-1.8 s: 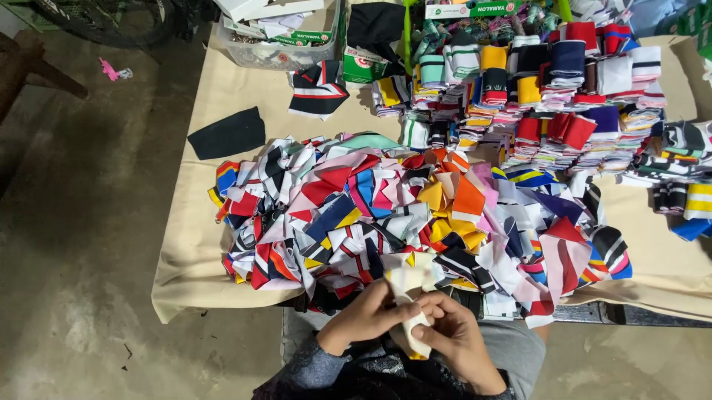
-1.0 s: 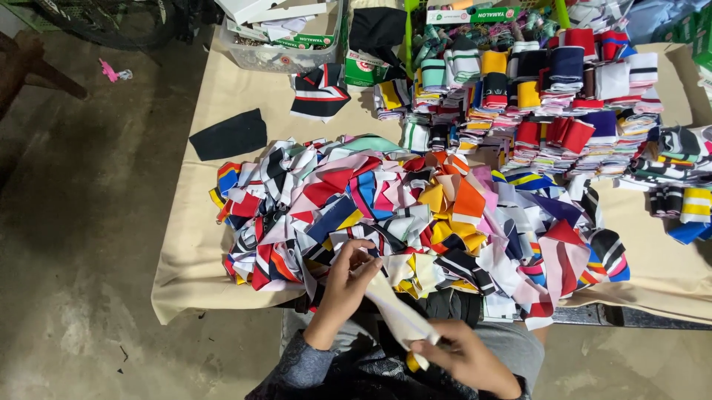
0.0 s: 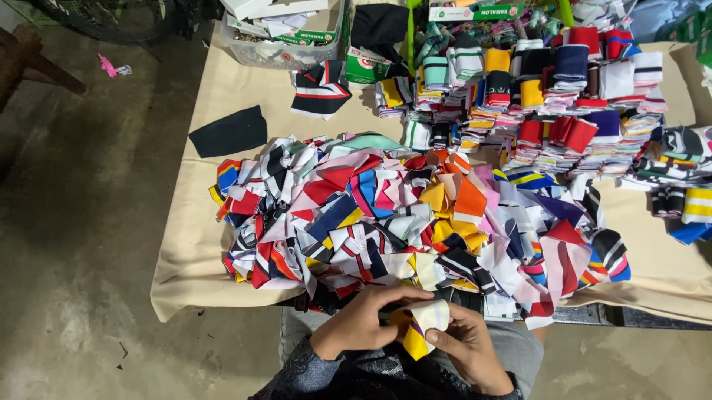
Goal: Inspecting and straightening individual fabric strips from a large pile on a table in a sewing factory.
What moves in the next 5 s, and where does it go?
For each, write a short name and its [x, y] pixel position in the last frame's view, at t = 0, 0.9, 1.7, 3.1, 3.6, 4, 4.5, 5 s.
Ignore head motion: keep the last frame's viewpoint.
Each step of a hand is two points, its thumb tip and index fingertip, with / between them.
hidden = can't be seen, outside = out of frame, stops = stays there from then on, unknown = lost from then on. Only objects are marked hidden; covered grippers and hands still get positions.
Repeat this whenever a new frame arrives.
yellow and cream fabric strip with purple stripe: [423, 324] [431, 305] [411, 293] [412, 329] [442, 263] [439, 260] stops
left hand: [400, 326]/[432, 295] [420, 339]/[435, 307] [394, 284]/[392, 257] [384, 304]/[391, 298] [401, 247]/[424, 237] [411, 246]/[423, 239] [407, 244]/[418, 238] [406, 242]/[417, 234]
right hand: [425, 333]/[416, 311] [434, 316]/[441, 308] [424, 306]/[422, 308] [428, 361]/[419, 360] [445, 268]/[447, 285] [451, 263]/[451, 271] [452, 259]/[454, 267] [446, 256]/[451, 272]

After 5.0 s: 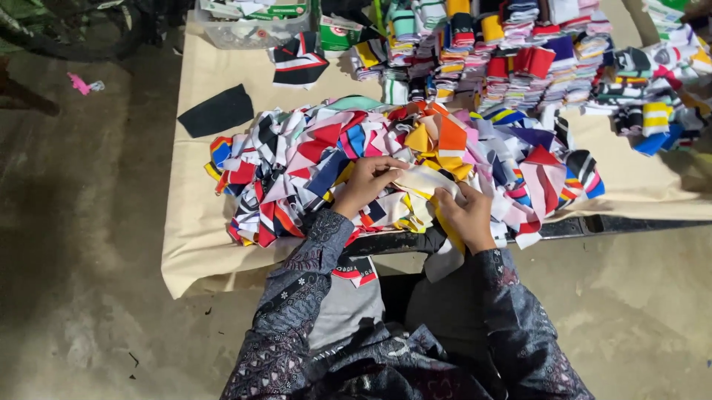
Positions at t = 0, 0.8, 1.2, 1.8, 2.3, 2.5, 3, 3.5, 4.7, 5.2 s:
yellow and cream fabric strip with purple stripe: [428, 186] [425, 185] [425, 185] [426, 186] [427, 185] [427, 183] [424, 180] [430, 177] [391, 207] [397, 216]
left hand: [400, 172]/[408, 164] [397, 170]/[406, 164] [397, 173]/[405, 168] [397, 174]/[408, 170] [397, 172]/[406, 169] [395, 174]/[404, 169] [398, 169]/[405, 163] [403, 163]/[407, 146] [356, 169]/[360, 176] [398, 220]/[383, 181]
right hand: [438, 186]/[444, 200] [442, 190]/[446, 202] [438, 186]/[449, 201] [442, 193]/[450, 208] [444, 193]/[451, 210] [441, 191]/[452, 207] [441, 189]/[445, 200] [451, 186]/[448, 198] [416, 250]/[412, 240] [411, 256]/[403, 242]

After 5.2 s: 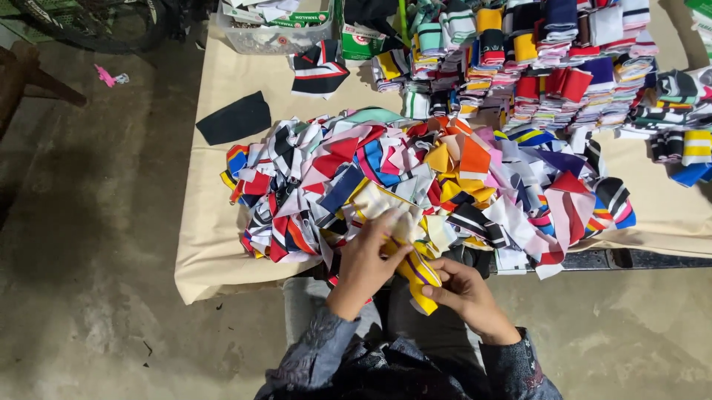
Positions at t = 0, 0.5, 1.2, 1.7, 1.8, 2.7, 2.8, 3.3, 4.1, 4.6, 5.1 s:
yellow and cream fabric strip with purple stripe: [409, 247] [425, 255] [436, 252] [439, 249] [439, 253] [414, 244] [414, 245] [469, 280] [473, 261] [417, 188] [423, 188]
left hand: [411, 250]/[397, 209] [391, 225]/[385, 222] [408, 243]/[412, 231] [281, 218]/[283, 211] [260, 217]/[261, 210] [431, 284]/[427, 265] [436, 292]/[431, 267] [388, 293]/[392, 287] [349, 273]/[345, 269] [339, 189]/[328, 182] [321, 176]/[319, 173]
right hand: [422, 291]/[415, 274] [491, 291]/[488, 289] [501, 274]/[501, 264] [653, 265]/[658, 267] [664, 266]/[664, 269] [436, 280]/[426, 278] [432, 292]/[427, 280] [582, 262]/[577, 260] [617, 248]/[615, 249] [523, 185]/[518, 189] [537, 187]/[526, 190]

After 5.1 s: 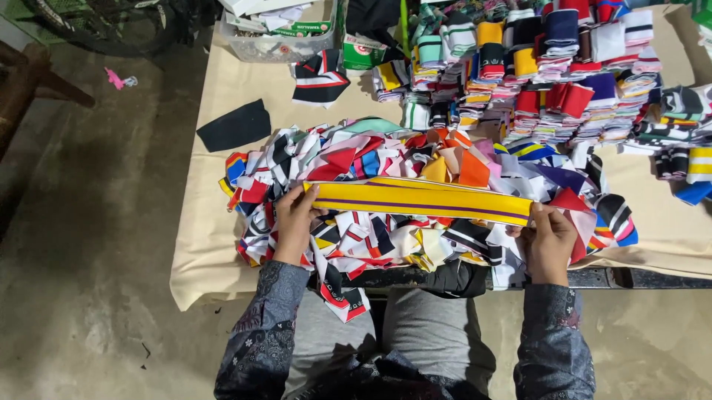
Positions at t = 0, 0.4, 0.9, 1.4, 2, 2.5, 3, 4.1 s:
yellow and cream fabric strip with purple stripe: [421, 200] [429, 194] [425, 196] [343, 193] [376, 194] [398, 195] [424, 206] [416, 204]
left hand: [319, 185]/[317, 183] [327, 174]/[324, 172] [321, 180]/[322, 177] [323, 176]/[322, 174] [331, 186]/[328, 185] [367, 204]/[373, 197] [418, 216]/[435, 212] [417, 229]/[428, 224]
right hand: [536, 202]/[525, 204] [541, 202]/[532, 206] [537, 204]/[529, 210] [369, 180]/[360, 176] [430, 193]/[432, 174] [425, 203]/[435, 181] [431, 206]/[431, 192] [431, 203]/[426, 197]

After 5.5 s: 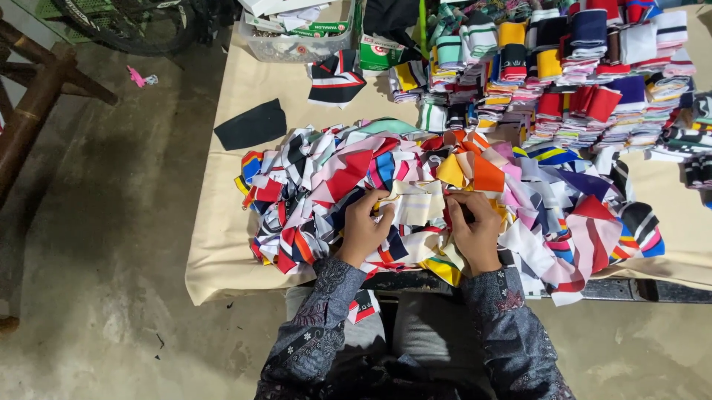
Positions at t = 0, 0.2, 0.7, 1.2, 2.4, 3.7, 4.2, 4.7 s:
yellow and cream fabric strip with purple stripe: [417, 206] [411, 205] [400, 213] [413, 216] [427, 221] [429, 222] [407, 214] [394, 216]
left hand: [392, 205]/[393, 197] [392, 205]/[395, 200] [384, 207]/[393, 207] [377, 200]/[390, 198] [375, 205]/[386, 203] stops
right hand: [454, 201]/[449, 199] [422, 217]/[428, 197] [408, 218]/[409, 207] [433, 226]/[434, 218] [458, 227]/[459, 217] [464, 222]/[461, 218] [423, 231]/[434, 228] [399, 240]/[392, 200]

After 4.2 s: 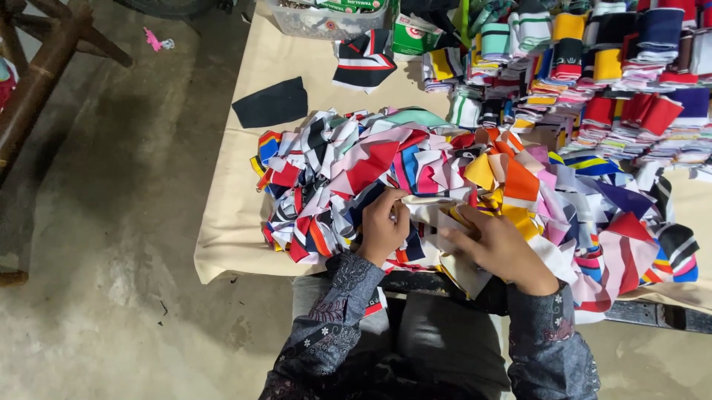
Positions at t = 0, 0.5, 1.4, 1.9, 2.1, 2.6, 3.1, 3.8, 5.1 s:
yellow and cream fabric strip with purple stripe: [432, 213] [418, 214] [413, 210] [416, 212] [417, 213] [418, 215] [412, 211] [419, 215] [426, 204]
right hand: [447, 233]/[458, 230] [420, 239]/[418, 197] [413, 221]/[416, 205] [416, 227]/[420, 199] [415, 225]/[418, 199] [416, 216]/[418, 195] [406, 222]/[410, 196] [414, 213]/[415, 202] [422, 197]/[430, 195]

